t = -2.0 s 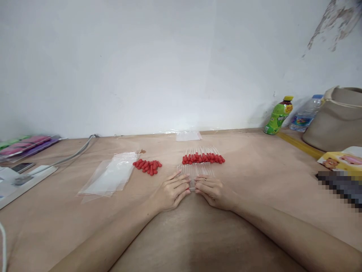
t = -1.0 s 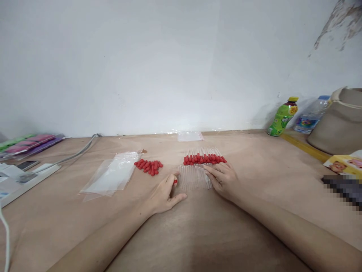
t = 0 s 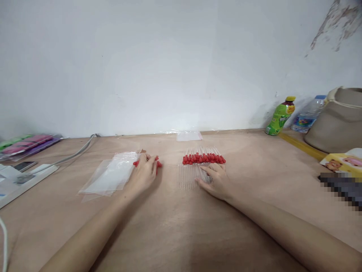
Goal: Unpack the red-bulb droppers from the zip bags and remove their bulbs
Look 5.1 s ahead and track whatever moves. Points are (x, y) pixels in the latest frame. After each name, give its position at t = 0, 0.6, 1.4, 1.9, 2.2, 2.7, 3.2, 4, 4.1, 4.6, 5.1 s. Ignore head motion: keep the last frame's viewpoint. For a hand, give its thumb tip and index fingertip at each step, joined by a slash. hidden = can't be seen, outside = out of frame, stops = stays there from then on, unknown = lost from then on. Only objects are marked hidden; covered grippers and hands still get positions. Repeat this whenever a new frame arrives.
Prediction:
red rubber bulb: hidden hidden hidden (183, 156) (182, 179) (186, 185) (188, 186) (190, 191) (191, 191) (190, 193) (171, 173)
clear glass dropper tube: hidden hidden hidden (187, 150) (194, 176) (196, 185) (194, 186) (194, 191) (195, 191) (196, 192) (203, 167)
left hand: (156, 161)/(159, 162) (153, 163)/(150, 163) (184, 160)/(181, 159) (182, 159)/(180, 160) (177, 180)/(177, 178) (181, 186)/(182, 182) (190, 189)/(193, 183) (190, 192)/(193, 189) (190, 192)/(193, 188) (190, 194)/(193, 192) (173, 175)/(172, 181)
right hand: (198, 179)/(199, 168) (205, 177)/(205, 170) (206, 177)/(205, 175) (208, 175)/(205, 165) (203, 187)/(198, 170) (201, 187)/(195, 183) (198, 190)/(192, 184) (199, 192)/(193, 190) (199, 192)/(194, 190) (203, 195)/(197, 193) (210, 170)/(205, 166)

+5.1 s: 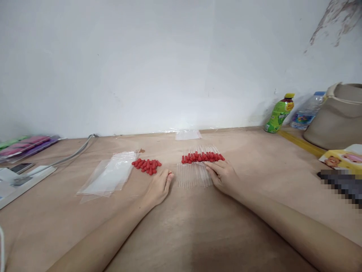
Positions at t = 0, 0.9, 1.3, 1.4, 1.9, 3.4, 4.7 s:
red rubber bulb: (170, 172) (171, 171) (187, 178) (191, 178) (221, 168) hidden (219, 164)
red rubber bulb: hidden hidden hidden hidden (185, 159) (186, 181) hidden
clear glass dropper tube: hidden hidden hidden hidden hidden (202, 180) (194, 188)
left hand: (172, 175)/(172, 180) (170, 174)/(175, 165) (185, 182)/(188, 177) (190, 184)/(192, 181) (190, 166)/(190, 165) (181, 184)/(183, 181) (189, 191)/(194, 188)
right hand: (209, 169)/(204, 165) (193, 179)/(197, 171) (197, 182)/(195, 175) (199, 182)/(197, 175) (224, 170)/(221, 168) (212, 179)/(209, 165) (198, 191)/(195, 192)

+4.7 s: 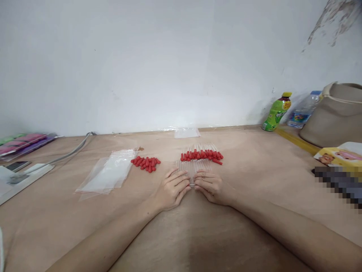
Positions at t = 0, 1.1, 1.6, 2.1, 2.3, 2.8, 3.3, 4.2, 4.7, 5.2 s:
clear glass dropper tube: (192, 185) (203, 172) (190, 164) (176, 167) (172, 168) hidden hidden hidden hidden hidden
red rubber bulb: hidden hidden hidden hidden hidden hidden (200, 153) (201, 179) (198, 182) (197, 191)
clear glass dropper tube: hidden hidden hidden hidden hidden hidden hidden (183, 179) (189, 183) (191, 190)
right hand: (197, 188)/(193, 188) (209, 173)/(206, 172) (194, 166)/(189, 164) (178, 174)/(177, 171) (172, 178)/(174, 174) (194, 154)/(197, 154) (197, 150)/(197, 152) (208, 179)/(204, 178) (198, 188)/(195, 178) (198, 192)/(194, 189)

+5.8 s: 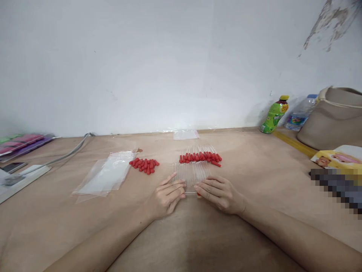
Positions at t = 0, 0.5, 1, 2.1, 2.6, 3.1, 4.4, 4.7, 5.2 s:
red rubber bulb: (199, 194) (227, 160) (222, 165) stops
clear glass dropper tube: (190, 193) (166, 167) (169, 168) hidden hidden hidden hidden hidden hidden
red rubber bulb: hidden hidden hidden (236, 153) (223, 154) (198, 186) hidden (230, 157) (224, 162)
clear glass dropper tube: hidden hidden hidden (226, 147) (211, 148) (189, 186) (180, 181) (167, 168) (169, 171)
left hand: (182, 196)/(188, 193) (160, 175)/(166, 165) (165, 175)/(168, 173) (169, 178)/(172, 175) (170, 178)/(174, 169) (185, 189)/(189, 182) (175, 185)/(180, 183) (163, 173)/(168, 167) (164, 176)/(170, 170)
right hand: (202, 196)/(196, 192) (225, 163)/(225, 159) (227, 166)/(224, 163) (231, 151)/(234, 147) (220, 155)/(219, 154) (196, 188)/(194, 186) (210, 183)/(202, 179) (225, 158)/(225, 154) (227, 163)/(226, 163)

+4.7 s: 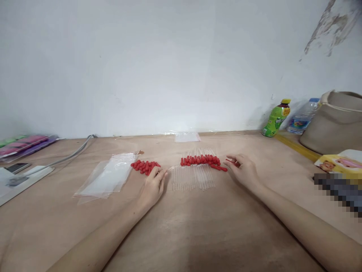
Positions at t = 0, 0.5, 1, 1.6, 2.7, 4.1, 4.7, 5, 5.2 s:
red rubber bulb: (232, 160) (226, 166) (227, 168) stops
red rubber bulb: hidden hidden hidden hidden (216, 154) (193, 191) (193, 193) stops
clear glass dropper tube: hidden hidden hidden hidden (207, 150) (188, 190) (188, 192) stops
left hand: (164, 176)/(169, 169) (165, 179)/(171, 173) (172, 185)/(177, 176) (170, 182)/(175, 174) (170, 182)/(174, 172) (186, 190)/(190, 187) (185, 192)/(190, 190) stops
right hand: (227, 161)/(227, 157) (229, 167)/(228, 166) (228, 167)/(228, 167) (229, 161)/(227, 164) (218, 156)/(215, 155) (192, 189)/(189, 188) (195, 191)/(190, 190) (198, 194)/(190, 192) (200, 195)/(192, 192)

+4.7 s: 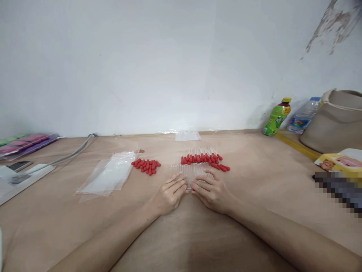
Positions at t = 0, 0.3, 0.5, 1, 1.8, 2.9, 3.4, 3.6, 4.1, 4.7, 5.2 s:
red rubber bulb: (193, 190) (194, 192) (195, 192) (233, 157) (225, 164) stops
clear glass dropper tube: (188, 190) (188, 190) (189, 191) (166, 169) (170, 174) hidden hidden hidden hidden hidden hidden
red rubber bulb: hidden hidden hidden hidden hidden (217, 156) (210, 174) (202, 185) (200, 189) (197, 194) (208, 181)
clear glass dropper tube: hidden hidden hidden hidden hidden (209, 150) (195, 170) (191, 185) (190, 190) (191, 193) (180, 181)
left hand: (185, 190)/(190, 188) (185, 192)/(189, 190) (185, 192)/(190, 191) (162, 174)/(168, 167) (174, 183)/(174, 171) (173, 181)/(172, 166) (177, 184)/(181, 168) (185, 189)/(191, 180) (187, 191)/(191, 188) (185, 194)/(190, 192) (174, 184)/(178, 180)
right hand: (195, 189)/(190, 188) (198, 192)/(190, 190) (200, 193)/(192, 190) (226, 158)/(228, 154) (224, 162)/(223, 163) (218, 154)/(221, 159) (211, 173)/(212, 173) (204, 187)/(205, 187) (195, 192)/(192, 187) (199, 196)/(194, 193) (210, 182)/(204, 178)

